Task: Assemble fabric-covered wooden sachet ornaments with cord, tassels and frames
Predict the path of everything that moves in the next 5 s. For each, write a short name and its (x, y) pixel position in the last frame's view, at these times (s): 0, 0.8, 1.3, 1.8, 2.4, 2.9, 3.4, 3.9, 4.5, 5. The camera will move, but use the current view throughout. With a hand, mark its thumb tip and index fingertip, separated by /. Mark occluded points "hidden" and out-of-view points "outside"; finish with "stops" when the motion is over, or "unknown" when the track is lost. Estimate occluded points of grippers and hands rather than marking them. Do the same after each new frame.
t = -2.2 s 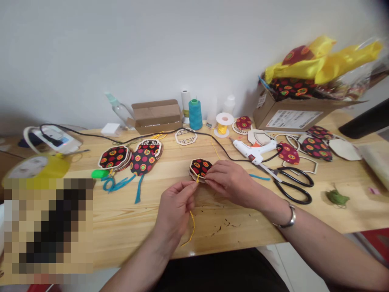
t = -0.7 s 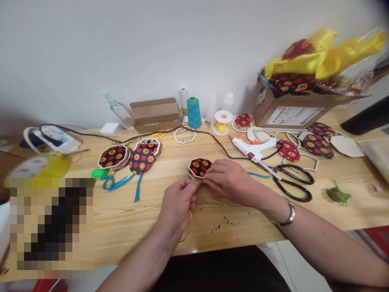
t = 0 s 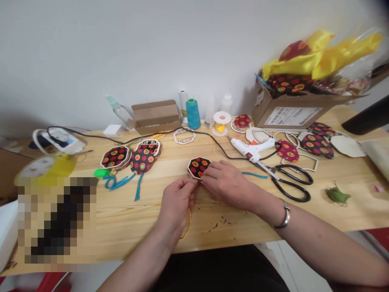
octagonal fabric-covered wooden ornament: (199, 168) (201, 168) (201, 167) (201, 167) (202, 167) (203, 167) (202, 160) (210, 155) (211, 154) (207, 166)
yellow cord: (190, 214) (191, 215) (191, 216) (192, 215) (192, 216) (192, 215) (191, 209) (195, 198) (195, 194) (199, 213)
left hand: (201, 179)/(196, 186) (204, 179)/(198, 185) (202, 178)/(200, 181) (201, 177)/(192, 174) (202, 178)/(196, 173) (205, 177)/(200, 176) (200, 173)/(194, 168) (208, 167)/(202, 164) (198, 163)/(201, 163) (205, 167)/(207, 168)
right hand: (205, 182)/(206, 184) (204, 184)/(204, 184) (208, 184)/(208, 186) (206, 184)/(206, 185) (207, 184)/(207, 186) (206, 185)/(205, 185) (209, 161)/(207, 162) (210, 162)/(214, 167) (211, 160)/(216, 166) (210, 172)/(217, 175)

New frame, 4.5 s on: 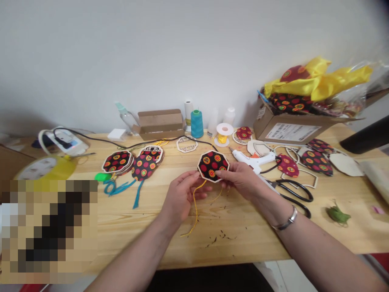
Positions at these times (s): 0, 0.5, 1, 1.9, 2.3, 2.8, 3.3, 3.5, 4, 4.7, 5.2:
octagonal fabric-covered wooden ornament: (213, 165) (209, 177) (209, 178) (211, 174) (211, 175) (211, 173) (219, 163) (221, 160) (217, 165) (209, 180) (209, 181)
yellow cord: (196, 206) (199, 227) (201, 229) (202, 224) (202, 226) (202, 225) (204, 207) (203, 202) (202, 210) (204, 233) (204, 236)
left hand: (201, 173)/(204, 174) (207, 179)/(209, 179) (206, 178)/(208, 177) (209, 187)/(210, 178) (210, 185)/(209, 181) (209, 183)/(208, 179) (189, 165)/(193, 168) (188, 166)/(193, 167) (197, 171)/(193, 174) (213, 189)/(211, 177) (212, 188)/(211, 179)
right hand: (214, 172)/(218, 177) (212, 184)/(218, 186) (213, 184)/(219, 188) (215, 181)/(220, 186) (214, 182)/(219, 187) (215, 180)/(221, 184) (220, 170)/(225, 174) (222, 167)/(228, 174) (219, 172)/(224, 176) (214, 187)/(222, 190) (214, 189)/(221, 193)

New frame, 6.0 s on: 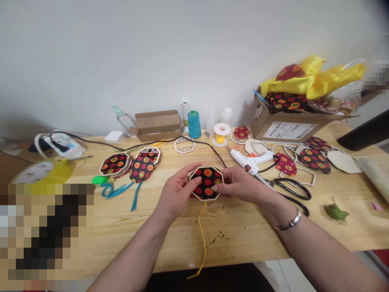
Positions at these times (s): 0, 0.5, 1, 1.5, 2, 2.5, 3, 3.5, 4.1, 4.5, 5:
octagonal fabric-covered wooden ornament: (207, 183) (206, 183) (203, 181) (204, 182) (205, 183) (207, 176) (210, 166) (209, 168) (209, 167) (212, 162) (225, 148)
yellow cord: (204, 239) (205, 242) (207, 240) (208, 241) (208, 240) (206, 230) (202, 213) (205, 217) (208, 220) (206, 208) (209, 189)
left hand: (203, 177)/(200, 162) (203, 177)/(200, 164) (201, 175)/(197, 163) (201, 176)/(198, 163) (201, 176)/(199, 163) (196, 171)/(201, 164) (209, 186)/(213, 184) (211, 186)/(213, 187) (210, 187)/(214, 187) (202, 186)/(211, 180) (210, 196)/(209, 177)
right hand: (212, 190)/(219, 193) (210, 189)/(216, 192) (212, 177)/(214, 185) (212, 174)/(216, 184) (212, 175)/(217, 184) (214, 170)/(220, 179) (217, 163)/(223, 172) (217, 164)/(223, 173) (217, 164)/(221, 173) (220, 160)/(226, 169) (234, 149)/(238, 157)

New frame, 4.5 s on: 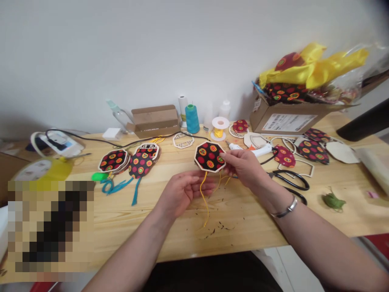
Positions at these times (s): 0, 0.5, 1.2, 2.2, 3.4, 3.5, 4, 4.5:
octagonal fabric-covered wooden ornament: (210, 157) (223, 141) (225, 139) (214, 153) (212, 155) (212, 155) (213, 155) (210, 158)
yellow cord: (205, 201) (208, 183) (197, 174) (199, 174) (202, 172) (203, 172) (202, 173) (203, 176)
left hand: (201, 180)/(210, 174) (209, 189)/(208, 171) (197, 183)/(198, 171) (202, 173)/(203, 167) (205, 176)/(209, 179) stops
right hand: (218, 154)/(224, 163) (232, 142)/(236, 151) (235, 139)/(239, 148) (221, 152)/(226, 160) (220, 154)/(224, 161) (219, 153)/(224, 160) (220, 154)/(223, 160) (217, 155)/(222, 162)

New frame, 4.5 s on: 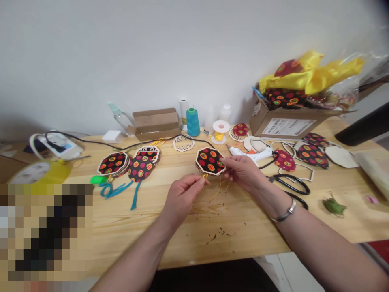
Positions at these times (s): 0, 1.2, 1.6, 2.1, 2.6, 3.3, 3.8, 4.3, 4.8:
yellow cord: (204, 179) (204, 187) (202, 190) (201, 188) (205, 183) stops

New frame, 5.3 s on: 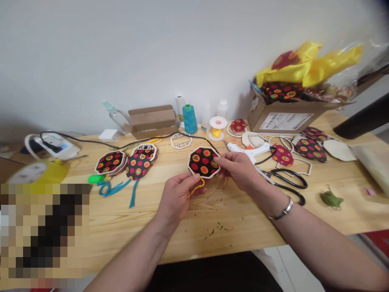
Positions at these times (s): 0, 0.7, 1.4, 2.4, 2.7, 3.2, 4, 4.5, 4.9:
octagonal fabric-covered wooden ornament: (204, 162) (200, 159) (201, 159) (199, 169) (199, 170) (190, 165) (177, 161) stops
yellow cord: (196, 187) (194, 186) (196, 188) (202, 200) (202, 201) (198, 194) (202, 177) stops
left hand: (203, 174)/(204, 175) (198, 173)/(200, 172) (201, 174)/(204, 174) (207, 185)/(203, 167) (209, 185)/(205, 170) (202, 178)/(198, 170) (194, 169)/(188, 164) (194, 169)/(188, 166) (192, 169)/(186, 168)
right hand: (213, 158)/(220, 168) (203, 169)/(207, 175) (207, 170)/(211, 175) (207, 178)/(213, 181) (207, 180)/(214, 183) (203, 179)/(203, 182) (204, 177)/(210, 182) (208, 172)/(202, 172) (205, 179)/(200, 175)

